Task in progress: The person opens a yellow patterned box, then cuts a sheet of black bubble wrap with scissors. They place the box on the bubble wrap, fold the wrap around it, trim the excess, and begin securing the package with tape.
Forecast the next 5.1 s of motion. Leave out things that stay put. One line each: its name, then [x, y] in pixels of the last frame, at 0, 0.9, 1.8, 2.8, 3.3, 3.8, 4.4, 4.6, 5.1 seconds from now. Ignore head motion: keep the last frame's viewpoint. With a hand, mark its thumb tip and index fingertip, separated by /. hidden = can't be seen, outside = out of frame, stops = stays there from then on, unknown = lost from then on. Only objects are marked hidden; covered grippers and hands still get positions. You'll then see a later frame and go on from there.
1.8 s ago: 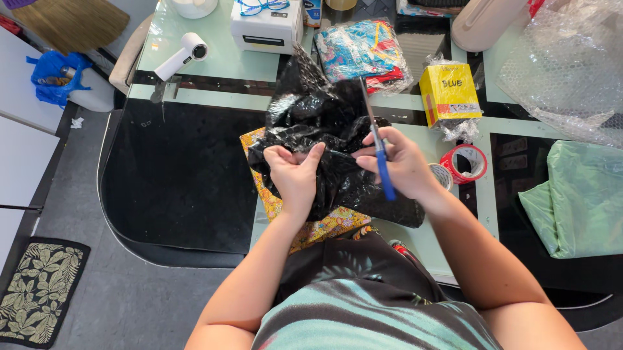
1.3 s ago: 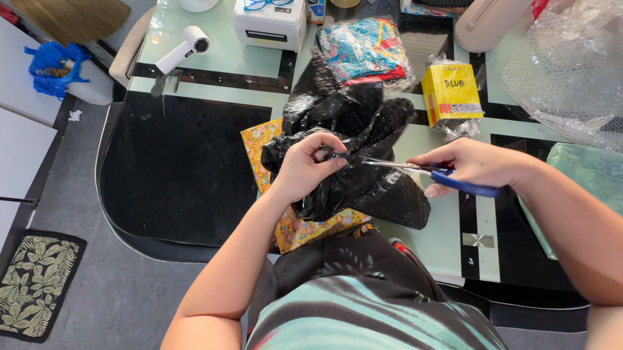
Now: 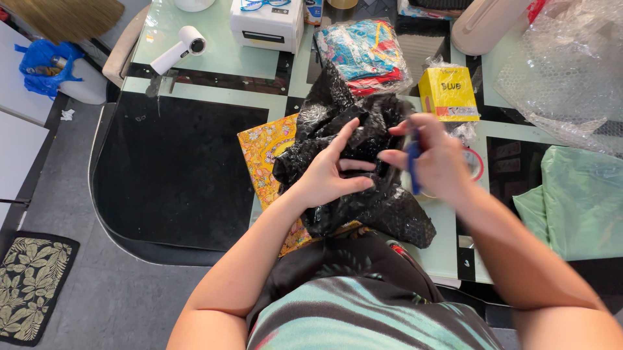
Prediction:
large black bubble wrap sheet: [346, 156] [359, 161] [326, 129] [331, 147] [326, 145] [334, 146] [327, 133] [327, 128] [380, 137]
blue-handled scissors: [413, 156] [485, 125] [373, 177] [405, 134] [418, 183] [407, 177] [393, 153] [416, 133] [451, 86]
left hand: [367, 181]/[359, 123] [286, 122]/[292, 123] [356, 150]/[341, 144] [350, 155]/[357, 138] [347, 169]/[358, 148] [357, 176]/[370, 151] [348, 126]/[327, 88] [312, 105]/[269, 67] [355, 191]/[351, 172]
right hand: [394, 157]/[409, 127] [456, 136]/[480, 119] [349, 191]/[366, 168] [387, 151]/[401, 120] [412, 201]/[398, 186] [403, 194]/[391, 188] [373, 165]/[392, 139] [402, 140]/[408, 128] [440, 85]/[432, 85]

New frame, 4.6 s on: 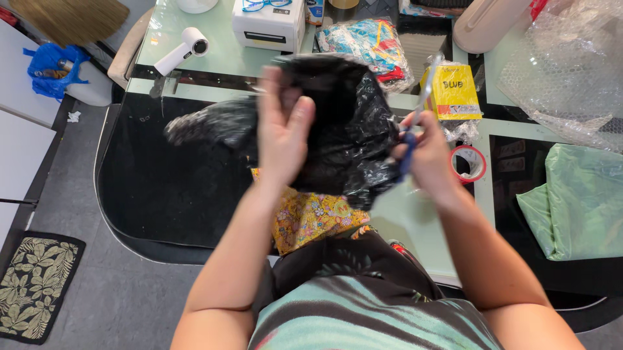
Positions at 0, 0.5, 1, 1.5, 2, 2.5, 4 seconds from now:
large black bubble wrap sheet: [326, 126] [379, 136] [383, 106] [349, 86] [359, 110] [352, 157] [355, 143]
blue-handled scissors: [415, 131] [450, 85] [505, 86] [438, 126] [436, 66] [418, 111] [438, 113]
left hand: [311, 103]/[268, 66] [354, 190]/[350, 170] [292, 112]/[299, 113] [254, 96]/[262, 92] [345, 132]/[333, 85] [305, 109]/[311, 104] [308, 150]/[309, 124]
right hand: [400, 139]/[407, 127] [439, 84]/[430, 84] [478, 82]/[493, 81] [410, 132]/[436, 119] [405, 76]/[434, 58] [400, 110]/[417, 94] [415, 127]/[443, 113]

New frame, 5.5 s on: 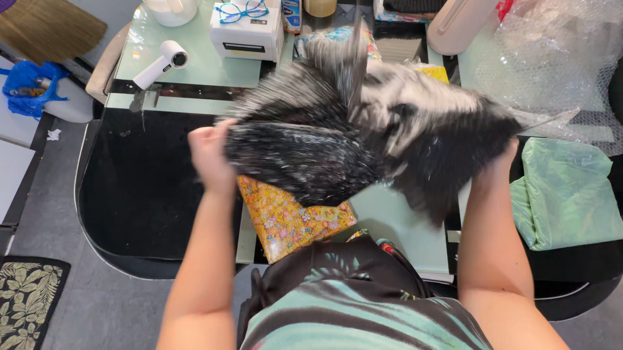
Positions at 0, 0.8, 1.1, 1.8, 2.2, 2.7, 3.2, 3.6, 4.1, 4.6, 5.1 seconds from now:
large black bubble wrap sheet: [360, 136] [299, 132] [278, 142] [294, 89] [279, 116] [263, 140] [287, 177] [285, 183] [282, 193] [285, 174] [283, 168]
blue-handled scissors: [521, 126] [387, 156] [380, 202] stops
left hand: [234, 140]/[230, 129] [278, 221]/[280, 195] [231, 211]/[232, 202] [213, 97]/[216, 95] [177, 148]/[186, 149] [323, 142]/[345, 121] [295, 204]/[264, 171] [284, 186]/[304, 130] [297, 175]/[292, 124] [315, 138]/[306, 121] [299, 132]/[307, 136]
right hand: [472, 116]/[490, 114] [376, 164]/[389, 161] [381, 210]/[389, 202] [443, 91]/[447, 89] [480, 99]/[482, 92] [466, 92]/[471, 87] [408, 217]/[394, 197] [341, 187]/[354, 162] [322, 172]/[319, 155] [331, 101]/[326, 93] [365, 229]/[375, 209]

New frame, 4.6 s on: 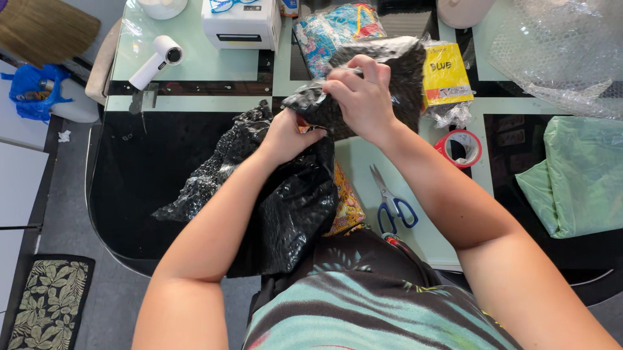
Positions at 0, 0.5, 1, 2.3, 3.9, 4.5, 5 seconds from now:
large black bubble wrap sheet: [292, 175] [290, 167] [288, 183] [291, 189] [313, 35] [171, 43] [239, 91]
blue-handled scissors: [390, 199] [394, 195] [395, 203] [411, 181] [395, 204] stops
small black bubble wrap piece: hidden hidden hidden [396, 138] [510, 92] stops
left hand: [321, 133]/[310, 116] [303, 128]/[312, 132] [326, 143]/[329, 109] [349, 171]/[364, 114] [332, 14]/outside [100, 100]/[103, 77] [291, 203]/[279, 208]
right hand: [335, 93]/[328, 86] [380, 220]/[390, 199] [399, 225]/[403, 195] [415, 202]/[399, 177] [381, 5]/outside [351, 100]/[344, 89] [300, 122]/[308, 82]

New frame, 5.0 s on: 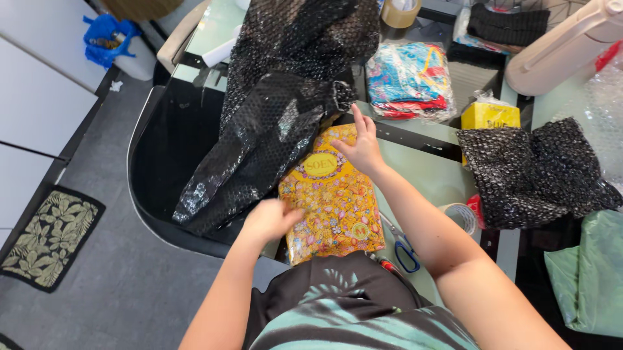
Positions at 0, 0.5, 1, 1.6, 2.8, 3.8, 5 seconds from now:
large black bubble wrap sheet: [287, 97] [298, 114] [302, 116] [317, 137] [299, 143] [310, 194] [261, 226]
yellow floral patterned box: [329, 196] [329, 196] [329, 196] [329, 196] [329, 196] hidden [378, 163]
left hand: [301, 216]/[287, 217] [330, 191]/[327, 186] [337, 156]/[350, 141] [356, 254]/[355, 226] [310, 196]/[304, 147] [322, 224]/[295, 188] [296, 216]/[279, 197]
right hand: [334, 143]/[354, 108] [376, 131]/[372, 133] [381, 173]/[382, 161] [396, 157]/[396, 153] [383, 234]/[375, 229] [383, 240]/[369, 228] [478, 194]/[464, 164]

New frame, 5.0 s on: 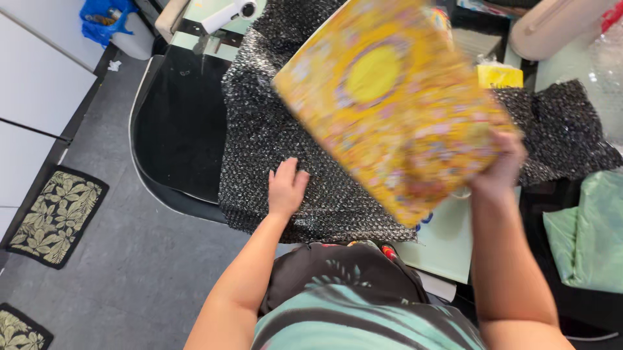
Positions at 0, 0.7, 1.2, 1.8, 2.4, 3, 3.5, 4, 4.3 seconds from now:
large black bubble wrap sheet: [297, 136] [297, 136] [297, 136] [327, 111] [329, 108] [328, 110] [338, 100] [332, 94] [342, 89]
yellow floral patterned box: [394, 105] [314, 145] [316, 150] [323, 144] stops
left hand: [308, 172]/[290, 156] [259, 169]/[258, 170] [261, 168]/[255, 169] [236, 210]/[232, 213] [249, 205]/[264, 216] [303, 211]/[274, 192] [250, 187]/[255, 176] [312, 212]/[318, 190] [261, 174]/[250, 152]
right hand: [497, 134]/[482, 107] [367, 131]/[382, 122] [367, 159]/[374, 146] [368, 242]/[359, 225] [374, 217]/[371, 213] [371, 176]/[376, 174] [369, 175]/[376, 173] [371, 174]/[380, 173] [373, 172]/[385, 168]

